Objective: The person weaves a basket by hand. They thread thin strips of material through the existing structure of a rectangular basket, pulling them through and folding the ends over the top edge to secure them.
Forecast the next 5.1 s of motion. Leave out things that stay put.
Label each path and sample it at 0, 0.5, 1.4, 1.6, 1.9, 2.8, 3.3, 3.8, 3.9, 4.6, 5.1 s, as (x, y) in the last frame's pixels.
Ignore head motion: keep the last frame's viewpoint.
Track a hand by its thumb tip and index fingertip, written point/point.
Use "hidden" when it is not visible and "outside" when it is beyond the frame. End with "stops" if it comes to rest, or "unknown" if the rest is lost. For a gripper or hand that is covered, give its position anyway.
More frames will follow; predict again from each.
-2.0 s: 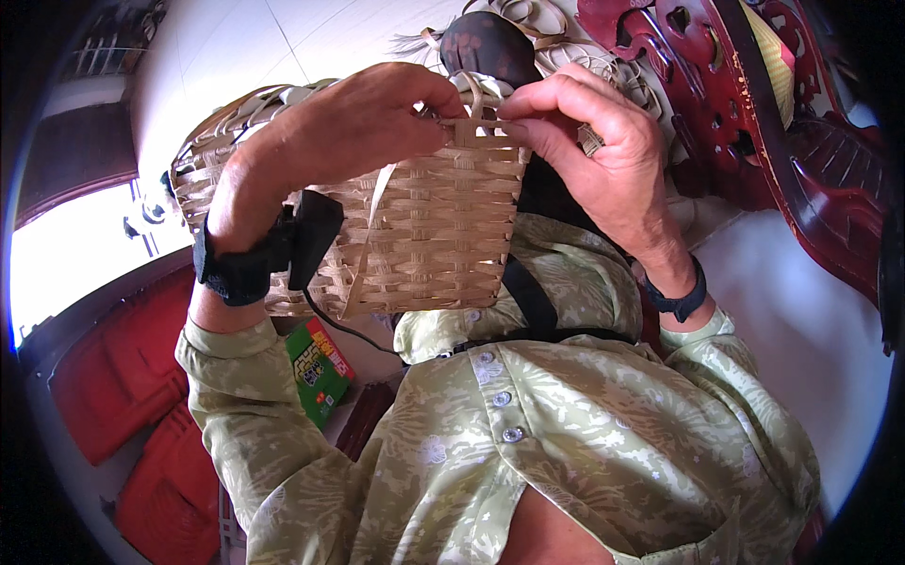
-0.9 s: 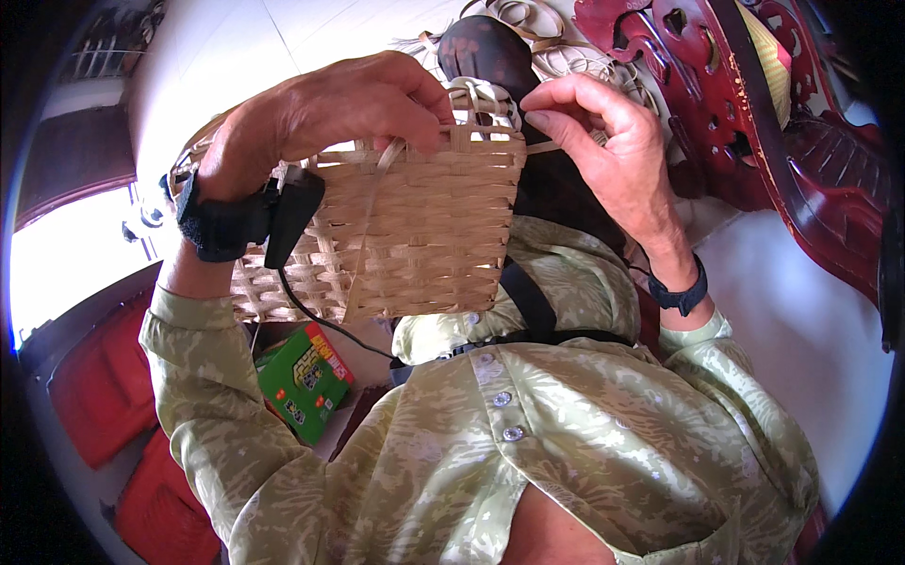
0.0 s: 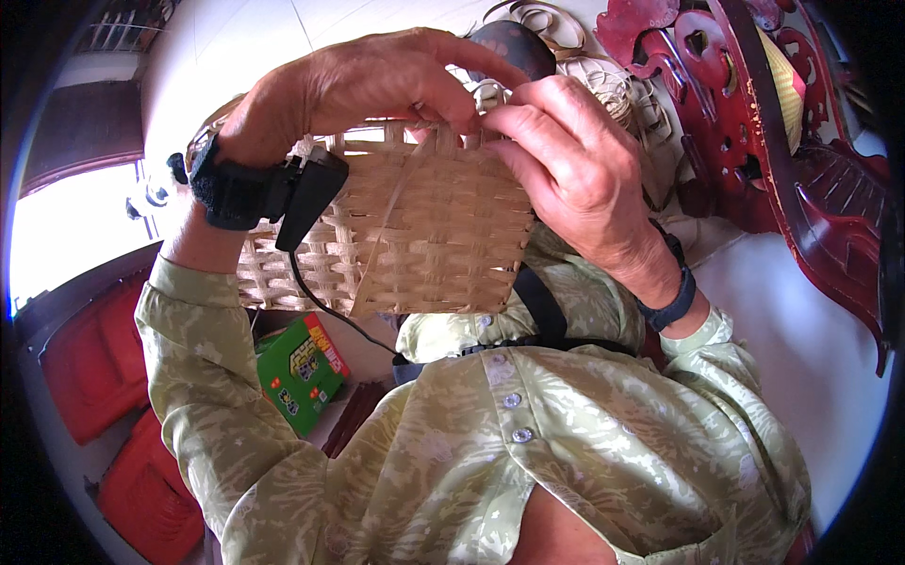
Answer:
rectangular woven basket: (379, 209) (379, 201) (377, 198) (377, 192) (374, 196) (363, 205) (373, 204) (350, 211) (349, 209) (356, 208) (364, 199)
short tan weaving strip: (393, 198) (399, 197) (398, 207) (391, 255) hidden hidden (397, 223) (409, 218) (411, 217) (424, 212) (117, 289)
long tan weaving strip: hidden hidden hidden hidden hidden hidden (476, 103) (530, 220) (519, 192) (496, 173) (503, 171)
left hand: (460, 128)/(497, 112) (468, 110)/(489, 98) (449, 114)/(448, 100) (447, 132)/(450, 110) (462, 164)/(467, 142) (463, 148)/(464, 130) (468, 100)/(461, 101) (479, 207)/(494, 181) (477, 229)/(491, 196) (404, 278)/(390, 278) (87, 270)/(82, 259)
right hand: (506, 141)/(504, 122) (504, 99)/(490, 77) (487, 117)/(475, 106) (486, 121)/(475, 118) (499, 131)/(479, 134) (497, 127)/(482, 123) (475, 146)/(477, 113) (535, 240)/(571, 230) (530, 240)/(564, 226) (503, 195)/(527, 218) (517, 195)/(539, 216)

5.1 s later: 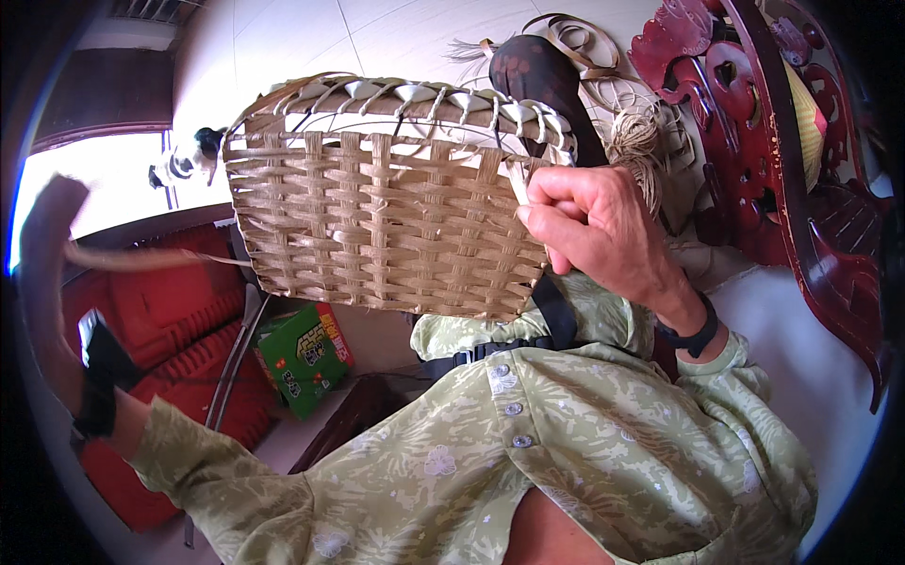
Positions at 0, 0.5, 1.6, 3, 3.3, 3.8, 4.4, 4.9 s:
rectangular woven basket: (389, 201) (425, 193) (403, 196) (374, 203) (366, 216) (407, 214) (399, 189) (414, 175)
long tan weaving strip: (520, 188) (563, 201) (476, 119) (498, 145) (467, 145) (568, 189) (590, 143) (688, 99)
left hand: (113, 238)/(108, 227) (373, 88)/(382, 32) (455, 161)/(459, 135) (499, 232)/(472, 220) (444, 237)/(419, 233) (517, 287)/(497, 280) (525, 272)/(514, 262) (541, 258)/(530, 267)
right hand: (531, 212)/(551, 233) (587, 232)/(591, 253) (512, 110)/(507, 114) (537, 140)/(552, 160) (523, 131)/(534, 165) (589, 200)/(580, 214) (714, 115)/(702, 143) (812, 64)/(773, 36)

